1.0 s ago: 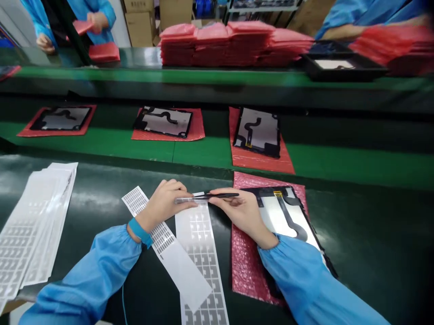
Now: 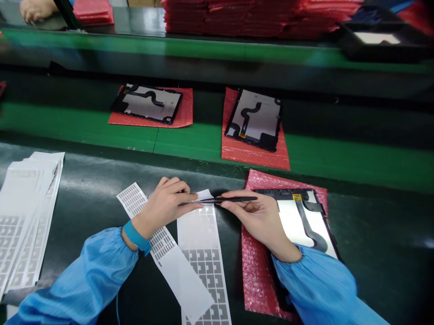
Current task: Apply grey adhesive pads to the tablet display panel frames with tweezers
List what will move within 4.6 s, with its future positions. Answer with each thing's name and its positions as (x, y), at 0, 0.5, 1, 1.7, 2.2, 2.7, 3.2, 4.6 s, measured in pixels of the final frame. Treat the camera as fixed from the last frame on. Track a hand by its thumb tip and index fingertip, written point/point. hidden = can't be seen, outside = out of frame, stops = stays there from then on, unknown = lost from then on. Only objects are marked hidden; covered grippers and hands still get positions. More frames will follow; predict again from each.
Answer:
black tweezers: (231, 200) (337, 207) (355, 220) (379, 225) (404, 229) outside outside outside
narrow sheet of thin adhesive strips: (165, 251) (165, 251) (165, 251) (165, 251) (165, 251) (165, 251) (222, 255) (279, 297)
wide sheet of grey adhesive pads: (202, 260) (241, 280) (308, 306) stops
small grey adhesive pad: (201, 201) (289, 223) (309, 229) (333, 233) (352, 233) hidden hidden (373, 249)
left hand: (203, 208)/(197, 199) (229, 226)/(231, 213) (309, 259)/(308, 248) (335, 265)/(337, 251) (357, 271)/(359, 242) (389, 293)/(391, 245) outside/(271, 299) outside/(361, 303)
right hand: (221, 202)/(221, 197) (329, 208)/(333, 180) (357, 221)/(353, 197) (382, 226)/(378, 202) (407, 230)/(401, 206) outside outside/(389, 321) outside

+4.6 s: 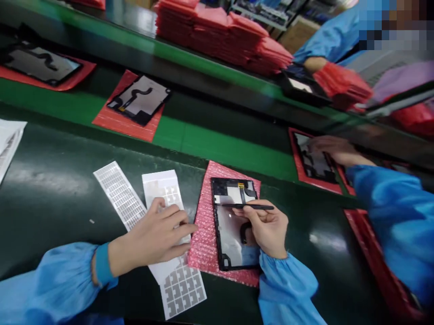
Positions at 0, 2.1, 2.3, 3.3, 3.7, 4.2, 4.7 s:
tablet display panel with flex cable: (237, 224) (246, 227) (230, 210) (143, 91) stops
red bubble wrap sleeve: (224, 224) (234, 228) (210, 213) (162, 118) stops
tablet display panel with flex cable: (139, 98) (139, 98) (139, 98) (104, 70) (253, 262) (228, 243) (228, 243)
red bubble wrap sleeve: (132, 108) (132, 108) (132, 108) (55, 89) (238, 222) (225, 219) (225, 219)
black tweezers: (248, 207) hidden hidden (218, 71) (301, 222) (185, 189) (179, 180)
left hand: (189, 242)/(193, 227) (218, 245)/(217, 204) (207, 222)/(203, 187) outside/(71, 33) (217, 186)/(234, 165) (159, 189)/(156, 178) (160, 190)/(157, 186)

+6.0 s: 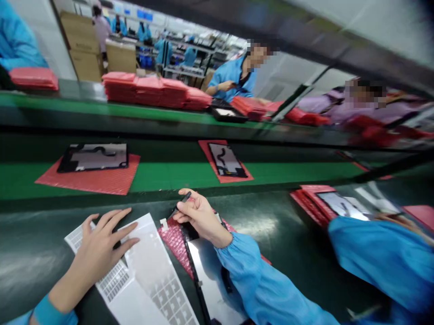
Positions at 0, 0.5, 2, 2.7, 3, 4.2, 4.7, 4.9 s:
black tweezers: (179, 206) (222, 220) (215, 225) (215, 224) (214, 224) (227, 225) (150, 261) (151, 257)
narrow sheet of thin adhesive strips: (119, 284) (119, 284) (119, 284) (119, 284) (119, 284) (128, 299) (124, 297) (127, 293)
small grey adhesive pad: (163, 223) (204, 237) (197, 245) stops
left hand: (139, 234)/(140, 225) (203, 269)/(203, 262) (198, 257)/(198, 247) (198, 258)/(200, 245) (199, 260)/(201, 245) (154, 278)/(153, 251) (132, 286)/(128, 271) (131, 284)/(130, 277)
right hand: (179, 203)/(179, 195) (218, 223)/(223, 207) (210, 225)/(217, 213) (210, 225)/(217, 214) (210, 226)/(217, 213) (218, 228)/(220, 224) (141, 279)/(146, 263) (142, 271)/(148, 257)

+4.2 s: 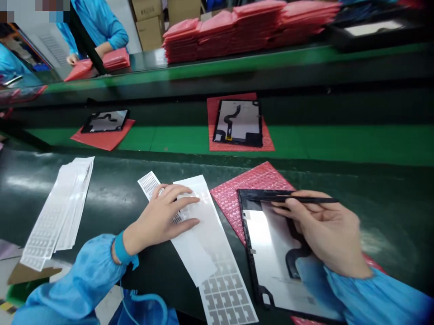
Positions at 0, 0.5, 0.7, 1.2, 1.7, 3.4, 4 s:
tablet display panel with flex cable: (292, 255) (292, 255) (292, 255) (292, 255) (292, 255) (292, 255) (311, 180)
red bubble wrap sleeve: (281, 230) (281, 230) (281, 230) (281, 230) (281, 230) (281, 230) (274, 163)
black tweezers: (305, 200) (197, 208) (198, 207) (199, 204) (284, 213) (370, 206) hidden
narrow sheet of thin adhesive strips: (177, 227) (175, 227) (177, 226) (177, 226) (173, 213) stops
left hand: (199, 222)/(200, 202) (181, 222)/(178, 212) (180, 221)/(179, 217) (180, 221)/(180, 216) (244, 238)/(246, 232) (253, 238)/(252, 217) (249, 239)/(254, 225)
right hand: (287, 200)/(293, 198) (187, 217)/(193, 209) (189, 213)/(195, 206) (189, 209)/(198, 205) (272, 213)/(284, 212) (343, 196)/(339, 199) (307, 133)/(312, 143)

